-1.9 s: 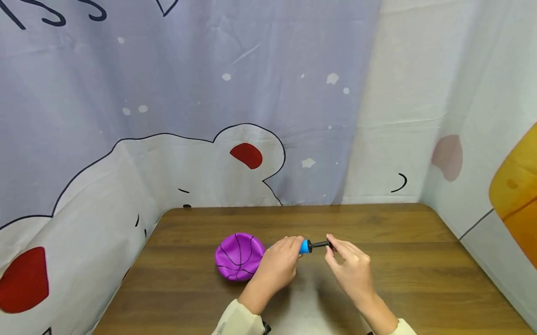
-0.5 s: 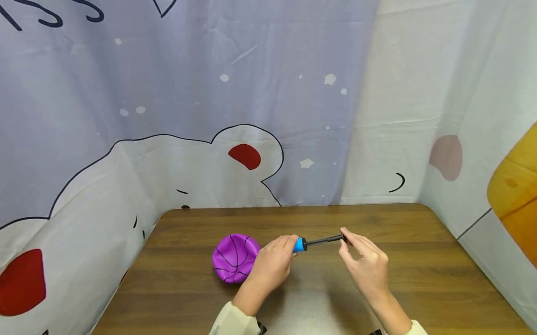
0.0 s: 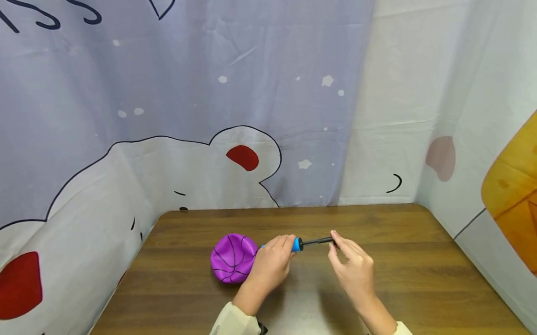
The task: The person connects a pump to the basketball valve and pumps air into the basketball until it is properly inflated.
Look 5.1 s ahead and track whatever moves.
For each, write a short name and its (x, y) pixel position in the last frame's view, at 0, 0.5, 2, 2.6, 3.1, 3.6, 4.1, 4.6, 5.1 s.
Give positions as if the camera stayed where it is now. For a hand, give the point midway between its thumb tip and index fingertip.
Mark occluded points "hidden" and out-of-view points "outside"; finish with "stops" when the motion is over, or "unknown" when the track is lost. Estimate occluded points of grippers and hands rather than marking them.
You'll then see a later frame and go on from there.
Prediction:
right hand: (329, 237) (323, 240) (344, 235) (309, 242) (339, 235) (328, 238) (316, 243) (343, 234) (310, 244)

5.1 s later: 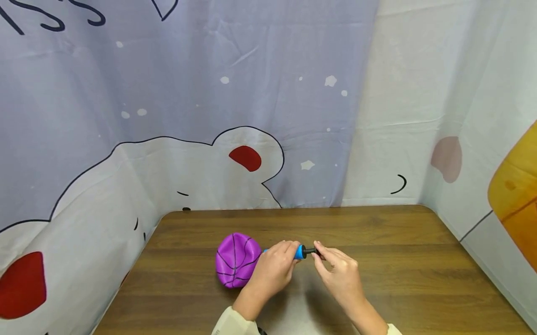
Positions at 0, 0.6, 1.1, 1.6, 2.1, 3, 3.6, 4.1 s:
right hand: (313, 246) (344, 237) (314, 243) (332, 238) (334, 236) (345, 235) (308, 247) (342, 238)

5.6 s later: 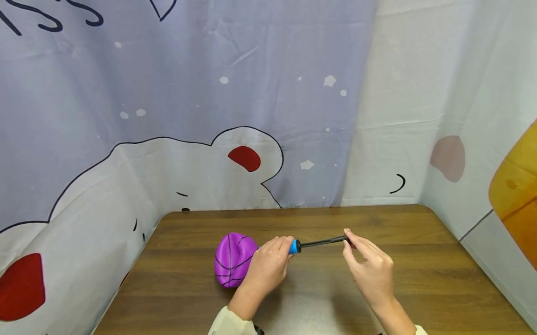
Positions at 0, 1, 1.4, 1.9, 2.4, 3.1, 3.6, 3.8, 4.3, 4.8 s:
right hand: (342, 236) (340, 237) (330, 238) (312, 245) (343, 238) (317, 242) (341, 235) (326, 239) (320, 240) (336, 236)

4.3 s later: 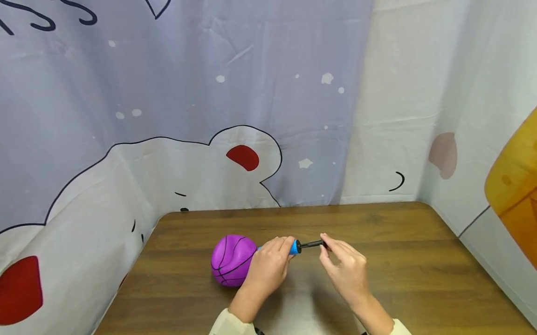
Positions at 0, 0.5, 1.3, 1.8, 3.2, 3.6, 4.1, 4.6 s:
right hand: (319, 239) (335, 234) (336, 235) (319, 237) (306, 240) (323, 236) (335, 232) (304, 241)

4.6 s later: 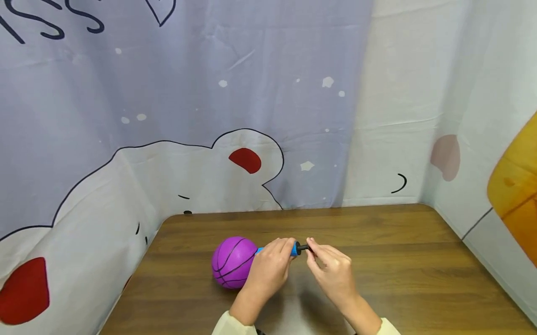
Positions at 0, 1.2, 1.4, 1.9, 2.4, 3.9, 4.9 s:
right hand: (306, 243) (306, 243) (320, 240) (339, 236) (304, 242) (323, 239) (309, 243)

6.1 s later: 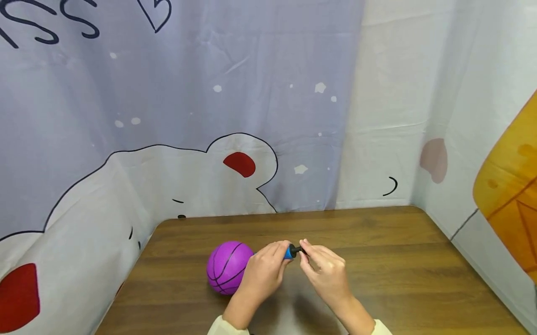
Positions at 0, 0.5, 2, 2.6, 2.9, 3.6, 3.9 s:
right hand: (299, 244) (333, 236) (319, 240) (318, 243) (334, 238) (298, 246) (317, 242)

